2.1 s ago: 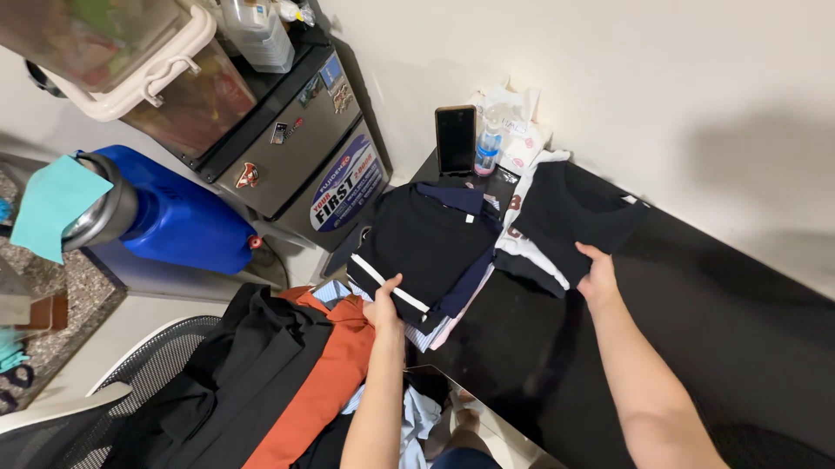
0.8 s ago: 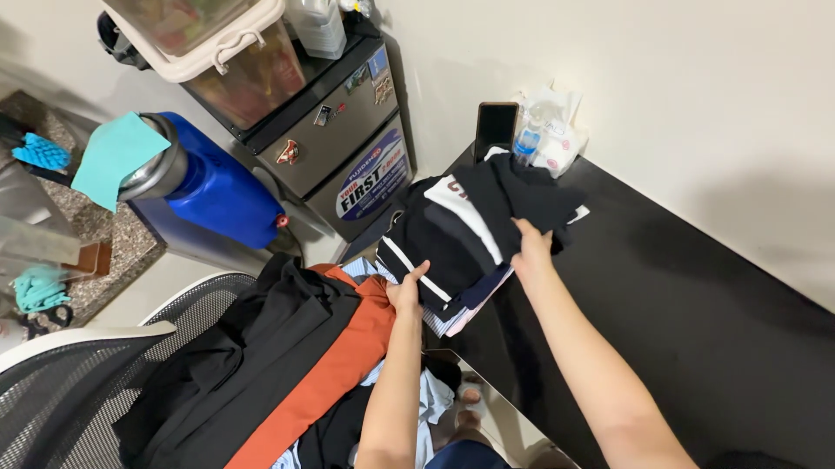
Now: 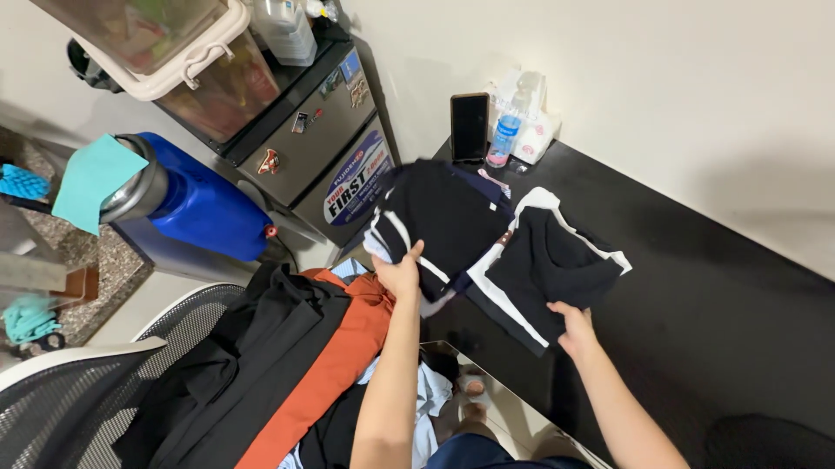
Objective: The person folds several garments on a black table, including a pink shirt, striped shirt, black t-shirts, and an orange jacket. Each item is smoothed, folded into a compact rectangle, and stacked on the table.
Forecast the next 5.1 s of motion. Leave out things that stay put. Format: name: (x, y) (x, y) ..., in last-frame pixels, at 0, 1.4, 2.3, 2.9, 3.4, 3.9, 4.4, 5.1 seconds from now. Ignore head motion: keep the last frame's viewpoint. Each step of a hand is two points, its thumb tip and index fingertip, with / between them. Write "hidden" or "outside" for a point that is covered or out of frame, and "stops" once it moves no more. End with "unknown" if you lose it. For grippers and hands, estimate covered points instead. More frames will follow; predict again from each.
stack of folded black, white and grey tops: (548, 267) (503, 280) stops
folded stack topped by black shirt with white stripe: (441, 228) (383, 218) stops
black zip-collar shirt: (235, 375) (235, 375) (303, 442) outside outside outside outside outside
left hand: (423, 239)/(376, 250) (306, 352)/(293, 355) outside/(342, 467) (608, 191)/(605, 197) (764, 208)/(773, 164) (765, 54)/(763, 49) outside outside
right hand: (543, 301)/(568, 294) (505, 300)/(498, 275) (350, 460)/(355, 402) outside outside unknown

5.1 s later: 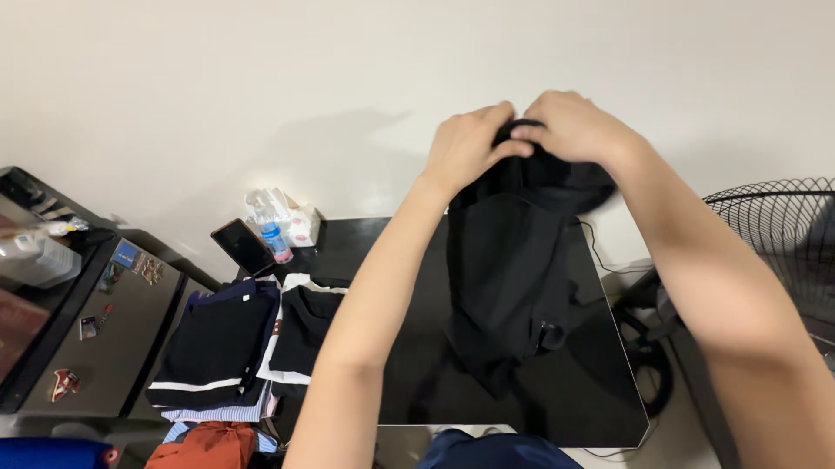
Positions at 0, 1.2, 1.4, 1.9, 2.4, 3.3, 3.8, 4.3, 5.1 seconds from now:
black zip-collar shirt: (511, 254) (477, 188) (483, 174) (476, 202) (535, 178) (521, 338) (511, 332) (501, 328) (441, 170)
left hand: (529, 147)/(507, 128) (297, 126)/(323, 102) (221, 111)/(236, 105) (267, 149)/(287, 151) (319, 233)/(284, 200) (475, 448)/(488, 424) (405, 307)/(384, 310) (373, 263)/(370, 278) (224, 98)/(247, 85)
right hand: (528, 135)/(539, 137) (724, 43)/(706, 38) (745, 26)/(753, 17) (667, 91)/(647, 83) outside outside/(514, 408) (464, 451)/(459, 447) outside (699, 120)/(701, 119)

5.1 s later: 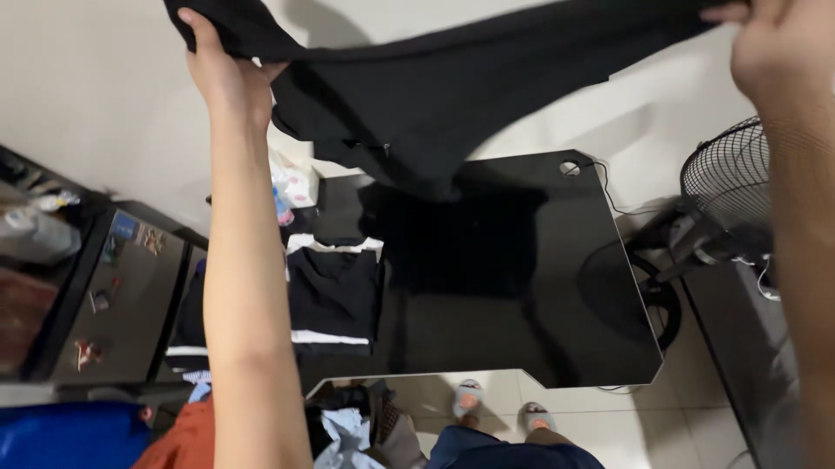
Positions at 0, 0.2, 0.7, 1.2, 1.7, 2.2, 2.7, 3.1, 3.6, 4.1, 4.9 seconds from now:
black zip-collar shirt: (444, 98) (465, 162) (479, 274) (471, 253) (474, 259) (485, 267) (484, 260) (488, 256) (492, 259) (496, 276) (486, 291)
left hand: (183, 17)/(212, 5) (237, 205)/(231, 188) (378, 387)/(375, 392) (352, 267)/(326, 260) (349, 292)/(348, 292) (377, 336)/(363, 346) (374, 273)/(372, 276) (369, 303)/(358, 312) (378, 252)/(375, 243) (408, 198)/(383, 181) (386, 281)/(368, 259)
right hand: (750, 12)/(752, 10) (692, 178)/(680, 170) (616, 342)/(609, 336) (584, 262)/(596, 262) (606, 295)/(609, 292) (613, 314)/(622, 292) (609, 275)/(618, 269) (616, 317)/(624, 292) (599, 251)/(603, 234) (590, 236)/(582, 210) (620, 305)/(611, 297)

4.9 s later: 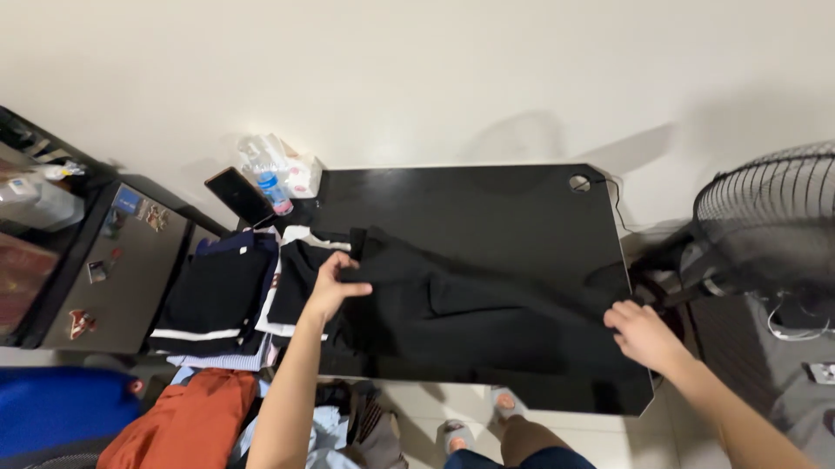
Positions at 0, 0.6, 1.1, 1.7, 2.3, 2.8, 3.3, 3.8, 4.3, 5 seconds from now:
black zip-collar shirt: (476, 306) (478, 317) (482, 312) (470, 302) (451, 311) (432, 306) (431, 306) (410, 316) (262, 298) (184, 304)
left hand: (374, 286)/(358, 261) (370, 315)/(342, 281) (429, 317)/(418, 286) (378, 300)/(404, 300) (396, 302)/(380, 294) (423, 323)/(420, 325) (381, 286)/(432, 289) (336, 306)/(375, 300) (227, 324)/(224, 301) (172, 313)/(140, 312)
right hand: (617, 333)/(608, 324) (600, 342)/(647, 342) (608, 344)/(623, 346) (427, 314)/(438, 296) (484, 289)/(491, 280) (469, 307)/(491, 302) (428, 395)/(421, 379) (448, 303)/(448, 288) (330, 272)/(321, 263) (232, 318)/(256, 296)

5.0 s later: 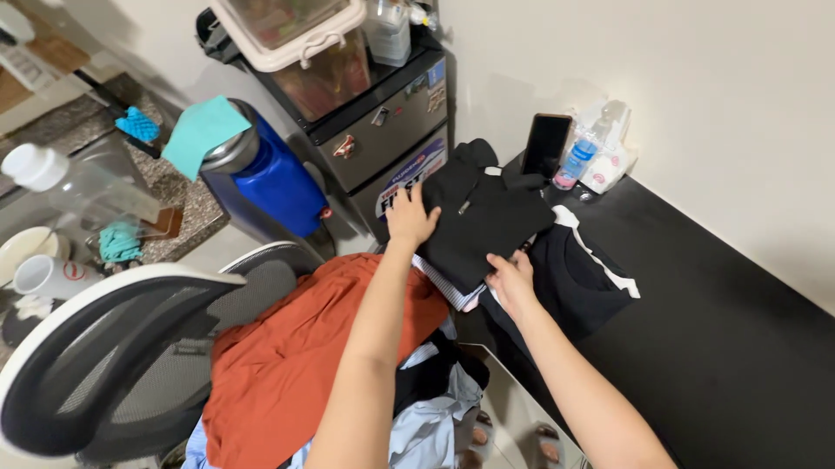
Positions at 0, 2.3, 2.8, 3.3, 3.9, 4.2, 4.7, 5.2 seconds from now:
black zip-collar shirt: (476, 219) hidden (593, 262) stops
orange jacket: (294, 365) (486, 455) outside outside outside (721, 459) outside outside
left hand: (440, 207)/(418, 185) outside/(323, 343) (515, 401)/(540, 365) (794, 310)/(757, 283) outside/(691, 460) outside (655, 437)/(638, 417) (600, 409)/(612, 377)
right hand: (483, 254)/(504, 247) (520, 290)/(512, 231) unknown

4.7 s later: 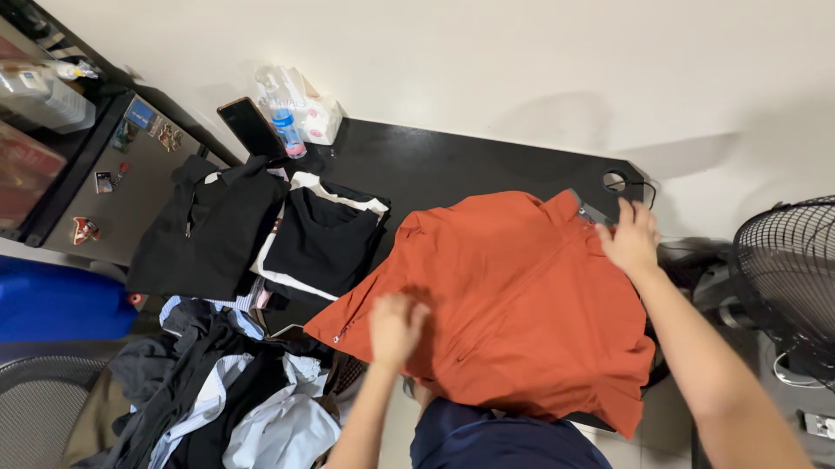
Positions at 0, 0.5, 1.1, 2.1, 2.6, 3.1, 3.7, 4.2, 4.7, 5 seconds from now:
orange jacket: (502, 300) (499, 319) (496, 325) (532, 302) (510, 195) (587, 9) (479, 272) (493, 241) (472, 288) (466, 288)
left hand: (428, 316)/(413, 310) (395, 322)/(389, 292) (425, 315)/(412, 281) (379, 257)/(363, 241) (314, 34)/(302, 45) outside (341, 330)/(340, 316) (371, 243)/(357, 243) (329, 311)/(317, 293) (329, 293)/(314, 286)
right hand: (594, 229)/(619, 201) (567, 257)/(568, 248) (457, 259)/(475, 253) (741, 126)/(782, 65) outside/(784, 50) outside (568, 350)/(588, 332) (555, 280)/(584, 289) (568, 393)/(587, 388) (558, 270)/(568, 285)

